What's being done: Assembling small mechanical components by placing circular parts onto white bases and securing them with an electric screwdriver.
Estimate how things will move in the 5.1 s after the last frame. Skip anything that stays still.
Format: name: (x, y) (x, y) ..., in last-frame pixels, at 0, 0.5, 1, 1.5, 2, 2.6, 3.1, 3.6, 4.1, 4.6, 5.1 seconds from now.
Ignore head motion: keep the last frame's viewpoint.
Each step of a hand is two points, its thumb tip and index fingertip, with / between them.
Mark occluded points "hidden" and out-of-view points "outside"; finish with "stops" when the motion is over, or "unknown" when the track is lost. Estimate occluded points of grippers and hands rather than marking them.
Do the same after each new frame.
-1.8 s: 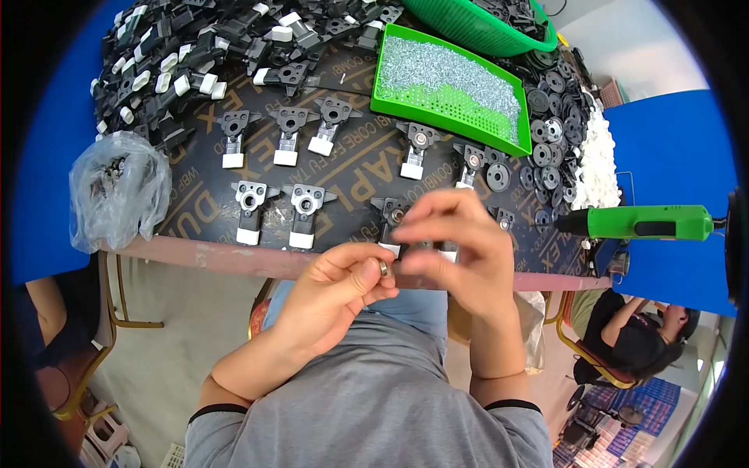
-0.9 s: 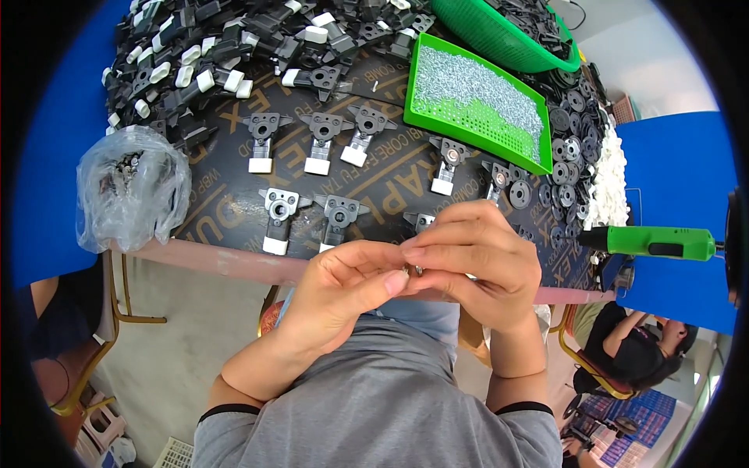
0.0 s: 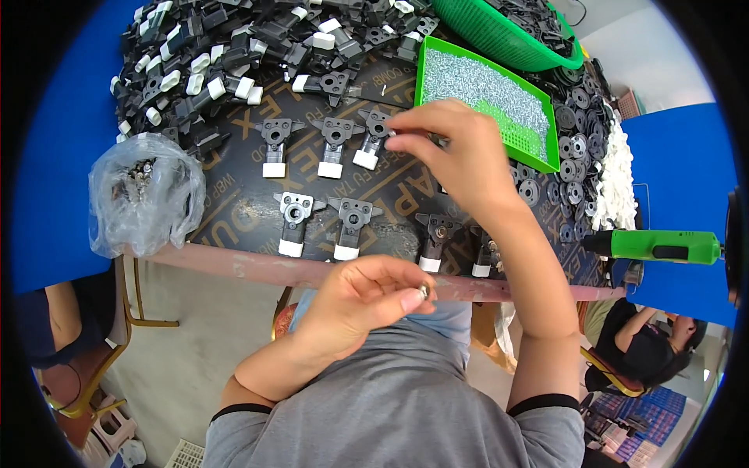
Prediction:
small metal bearing: hidden (379, 248) (340, 129) (337, 135) stops
small metal bearing: hidden hidden hidden (326, 233) (318, 190) (277, 135) stops
small metal bearing: (423, 291) (372, 256) (365, 254) (343, 246) (320, 239) (291, 255) (358, 218) (347, 215) (355, 217) stops
small metal bearing: hidden hidden hidden hidden hidden hidden hidden hidden hidden (131, 175) (296, 211)
left hand: (413, 294)/(424, 284) (353, 255)/(374, 235) (351, 258)/(371, 234) (305, 244)/(330, 216) (309, 247)/(329, 221) (277, 254)/(263, 235) (138, 202)/(132, 181) (143, 172)/(140, 170) (126, 177)/(122, 169) (126, 183)/(124, 177) (282, 211)/(280, 206)
right hand: (397, 144)/(397, 123) (388, 278)/(377, 237) (345, 127)/(352, 124) (351, 229)/(331, 186) (329, 211)/(321, 179) (297, 240)/(281, 208) (371, 208)/(373, 202) (351, 221)/(352, 208) (297, 275)/(288, 260) (311, 266)/(306, 257) (363, 231)/(362, 217)

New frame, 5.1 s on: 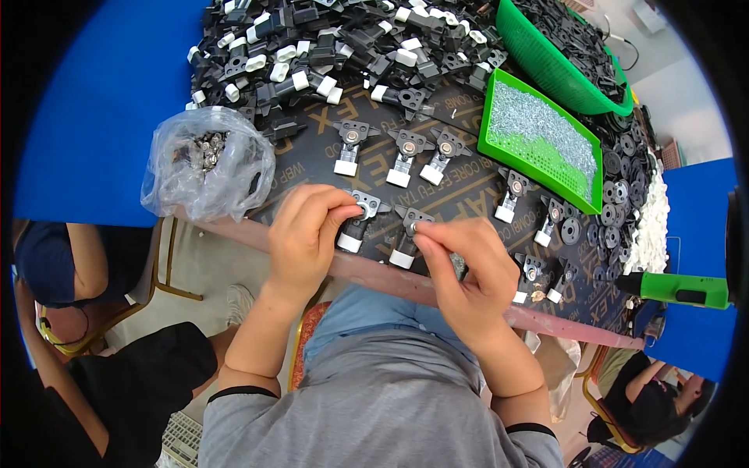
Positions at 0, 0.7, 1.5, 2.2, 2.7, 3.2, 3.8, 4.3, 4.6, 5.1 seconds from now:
left hand: (346, 207)/(347, 201) (345, 217)/(349, 211) (342, 219)/(354, 211) (323, 223)/(350, 204) (323, 220)/(347, 199) (324, 225)/(349, 202) (344, 232)/(358, 213) (342, 224)/(348, 199) (339, 212)/(341, 182) (326, 206)/(327, 179)
right hand: (424, 238)/(427, 224) (435, 291)/(444, 285) (422, 289)/(429, 283) (675, 418)/(626, 426) unknown

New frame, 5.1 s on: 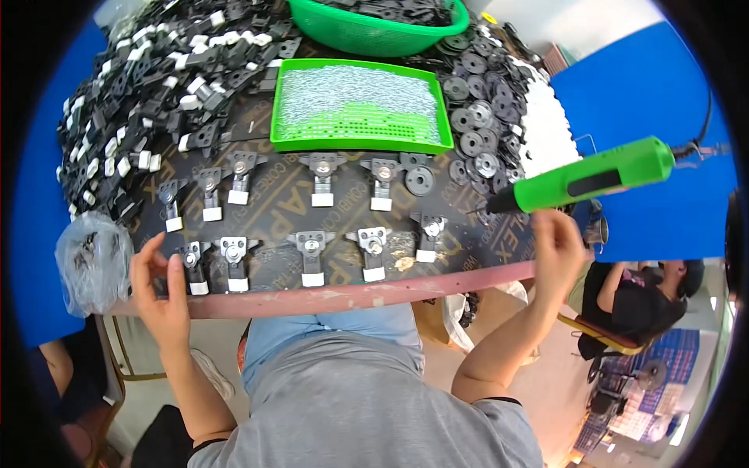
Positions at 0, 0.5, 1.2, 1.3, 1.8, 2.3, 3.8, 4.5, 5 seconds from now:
black plastic disc: hidden (489, 161) (514, 215) (494, 230) (474, 269) (431, 304) (435, 228) stops
black plastic disc: (419, 180) (423, 182) (393, 145) (396, 166) (408, 271) (405, 304) (350, 284) (379, 282) (387, 327)
black plastic disc: hidden hidden hidden hidden (393, 285) (384, 309) (318, 294) (326, 301) hidden
left hand: (176, 262)/(166, 240) (406, 192)/(428, 179) (423, 168)/(440, 158) (416, 229)/(434, 215) (426, 276)/(428, 276) (416, 302)/(414, 301) (354, 280)/(342, 288) (357, 283)/(369, 292) (367, 323)/(378, 322)
right hand: (544, 220)/(547, 214) (481, 163)/(494, 147) (520, 206)/(520, 197) (512, 226)/(508, 213) (474, 269)/(476, 271) (413, 327)/(424, 295) (414, 242)/(442, 212) (399, 282)/(399, 272) (391, 354)/(396, 327)

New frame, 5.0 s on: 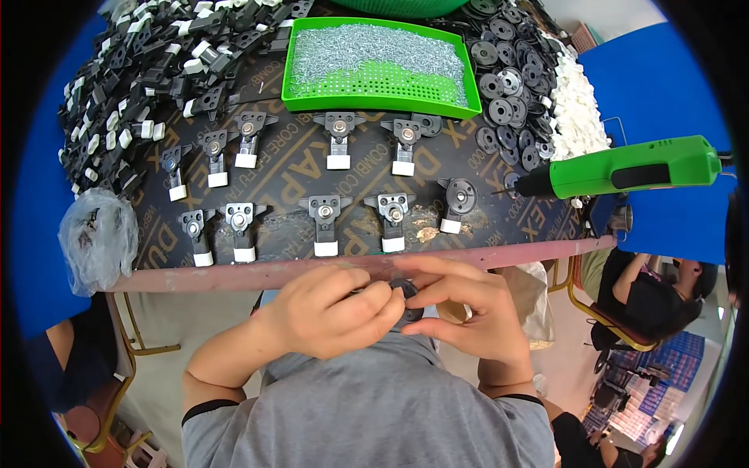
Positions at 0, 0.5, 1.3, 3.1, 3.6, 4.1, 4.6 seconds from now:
black plastic disc: (403, 303) (455, 210) (443, 205) (396, 209) stops
black plastic disc: hidden hidden hidden (334, 269) (330, 211) (378, 201) (330, 211)
left hand: (381, 298)/(394, 298) (402, 306)/(402, 235) (412, 295)/(392, 211) (331, 279)/(305, 224) (319, 242)/(307, 166) (324, 258)/(326, 218) (319, 259)/(305, 178)
right hand: (406, 334)/(412, 304) (449, 239)/(459, 186) (437, 234)/(446, 183) (347, 292)/(346, 242) (338, 239)/(340, 187) (368, 228)/(394, 176) (336, 239)/(342, 189)

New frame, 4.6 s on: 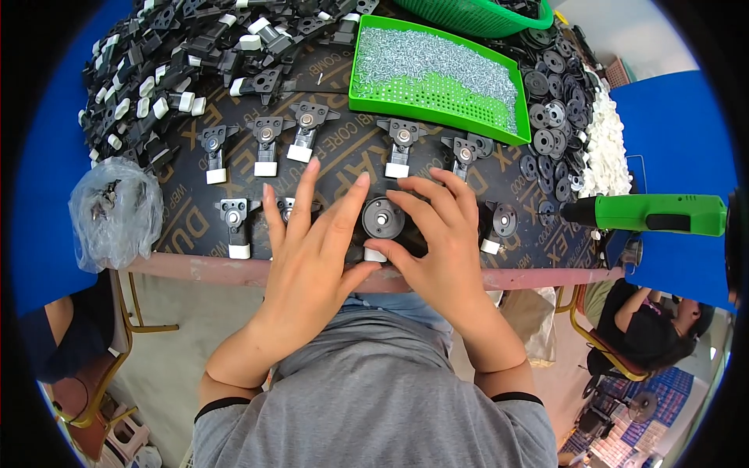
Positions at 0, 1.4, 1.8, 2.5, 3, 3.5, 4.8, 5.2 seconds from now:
black plastic disc: hidden (548, 133) (604, 145) (448, 241) (445, 183) (470, 218) (461, 158) (462, 145)
black plastic disc: hidden hidden hidden hidden hidden hidden (392, 222) (413, 200)
black plastic disc: hidden hidden hidden hidden hidden hidden (382, 218) (396, 201)
stack of black plastic discs: hidden (556, 99) (558, 81) (413, 198) (410, 251) (426, 265) (353, 227) (354, 218)
left hand: (362, 263)/(367, 183) (540, 117)/(553, 117) (563, 96)/(558, 82) (417, 193)/(414, 179) (422, 255)/(436, 229) (437, 276)/(446, 232) (375, 208)/(378, 186) (378, 188)/(371, 181)
right hand: (381, 245)/(397, 197) (540, 139)/(554, 130) (597, 148)/(594, 148) (442, 227)/(432, 208) (459, 190)/(452, 174) (478, 240)/(473, 220) (455, 184)/(467, 141) (423, 228)/(435, 155)

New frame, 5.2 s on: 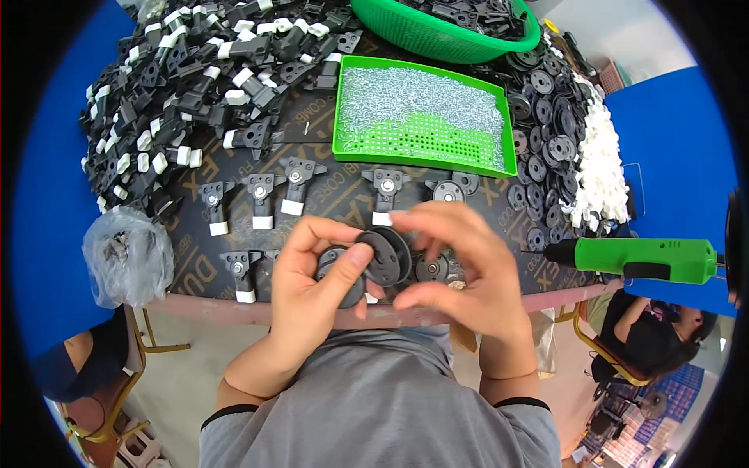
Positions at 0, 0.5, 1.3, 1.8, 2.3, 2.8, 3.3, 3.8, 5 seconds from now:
black plastic disc: (394, 254) (400, 227) (399, 213) (390, 186) (385, 185) (385, 185) hidden hidden hidden
black plastic disc: (377, 259) (334, 261) (397, 315) (399, 329) (340, 263) (314, 269) (310, 163) (317, 221) (313, 180)
stack of black plastic discs: (339, 276) (315, 285) (353, 308) (353, 318) (289, 279) (274, 296) (219, 276) (197, 287) (203, 288)
left hand: (359, 250)/(354, 240) (308, 247)/(306, 243) (384, 302)/(383, 254) (384, 317)/(395, 301) (328, 265)/(315, 247) (303, 279)/(294, 281) (243, 252)/(243, 244) (217, 258)/(221, 248) (217, 300)/(208, 256)
right hand: (403, 282)/(411, 216) (406, 233)/(400, 185) (411, 216)/(415, 189) (406, 172)/(412, 161) (377, 265)/(376, 254) (326, 260)/(328, 243) (324, 147)/(328, 138) (326, 208)/(327, 203) (330, 159)/(335, 159)

